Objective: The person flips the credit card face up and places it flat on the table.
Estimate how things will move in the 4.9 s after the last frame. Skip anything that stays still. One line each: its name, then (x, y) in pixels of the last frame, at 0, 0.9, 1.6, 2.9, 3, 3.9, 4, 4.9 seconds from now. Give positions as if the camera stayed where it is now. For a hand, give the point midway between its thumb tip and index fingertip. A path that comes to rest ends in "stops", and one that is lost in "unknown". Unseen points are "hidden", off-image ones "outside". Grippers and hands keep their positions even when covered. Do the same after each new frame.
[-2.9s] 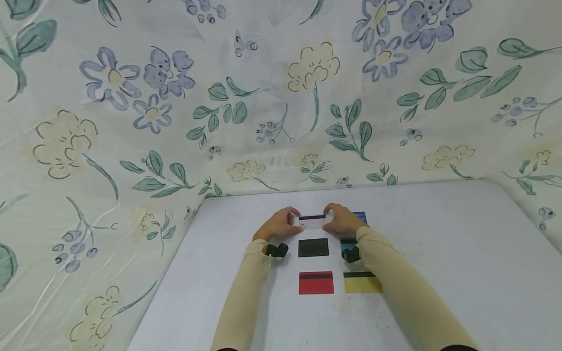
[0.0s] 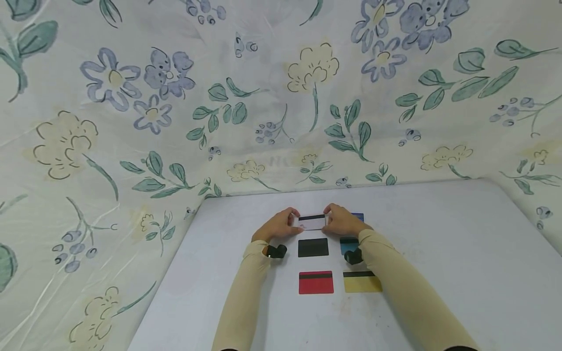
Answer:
left hand: (287, 223) (287, 222) (293, 220) (302, 220) (302, 220) (303, 220) (302, 220) (301, 216)

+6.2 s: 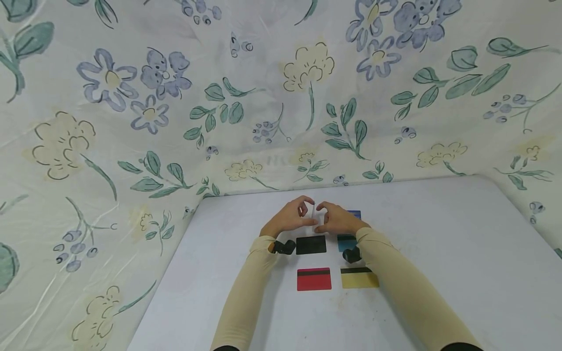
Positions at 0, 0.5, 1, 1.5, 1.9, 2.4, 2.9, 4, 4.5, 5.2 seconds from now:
left hand: (301, 212) (302, 212) (301, 212) (299, 212) (298, 212) (297, 211) (294, 212) (291, 214) stops

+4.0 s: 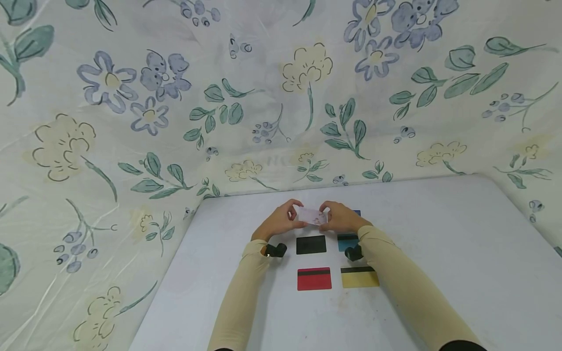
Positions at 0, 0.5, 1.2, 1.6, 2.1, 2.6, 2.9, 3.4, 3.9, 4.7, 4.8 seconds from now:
right hand: (304, 219) (305, 219) (303, 220) (303, 220) (303, 220) (303, 221) (303, 221) (302, 221) (302, 221) (309, 211) (311, 210)

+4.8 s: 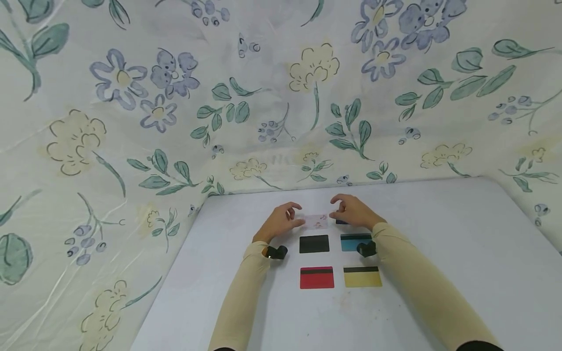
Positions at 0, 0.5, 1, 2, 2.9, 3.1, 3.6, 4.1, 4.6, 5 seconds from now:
dark blue credit card: (342, 221) (342, 221) (342, 221) (342, 221) (352, 214) (350, 213) (352, 210) (350, 217) stops
left hand: (289, 215) (300, 209) (309, 212) (319, 215) (322, 215) (322, 214) (323, 213) (323, 217) stops
right hand: (315, 209) (329, 202) (338, 205) (346, 214) (345, 215) (345, 214) (345, 212) (344, 216) stops

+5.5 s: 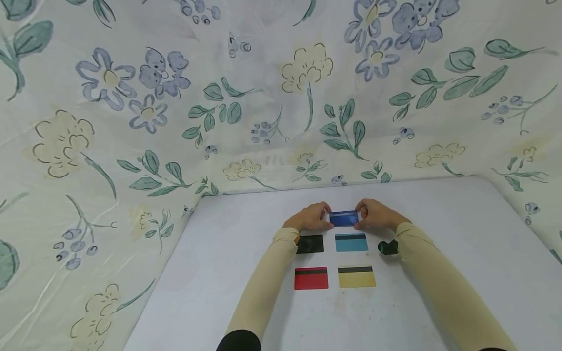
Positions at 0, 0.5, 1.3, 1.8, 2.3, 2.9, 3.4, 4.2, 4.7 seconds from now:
left hand: (317, 218) (317, 218) (325, 218) (328, 217) (330, 215) (332, 217) (333, 217) (332, 215) (333, 212)

